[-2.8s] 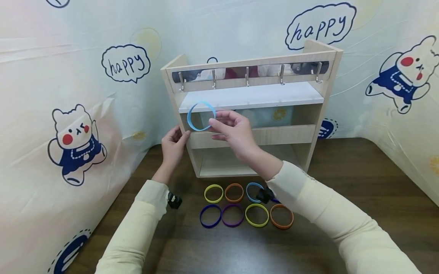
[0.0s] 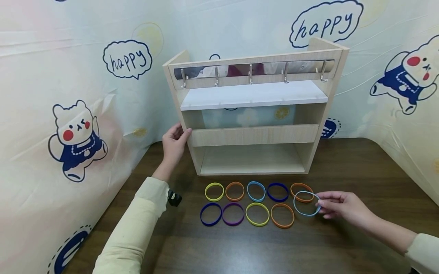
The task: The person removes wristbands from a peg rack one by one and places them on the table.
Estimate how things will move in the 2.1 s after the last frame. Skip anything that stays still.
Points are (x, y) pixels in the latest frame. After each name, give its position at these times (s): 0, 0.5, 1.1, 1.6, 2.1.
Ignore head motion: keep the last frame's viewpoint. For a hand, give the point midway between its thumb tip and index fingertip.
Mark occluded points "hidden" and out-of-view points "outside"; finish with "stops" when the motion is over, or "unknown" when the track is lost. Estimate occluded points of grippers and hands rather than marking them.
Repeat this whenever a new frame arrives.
light blue wristband: (307, 203) (312, 215) (311, 217) stops
right hand: (311, 200) (315, 210) stops

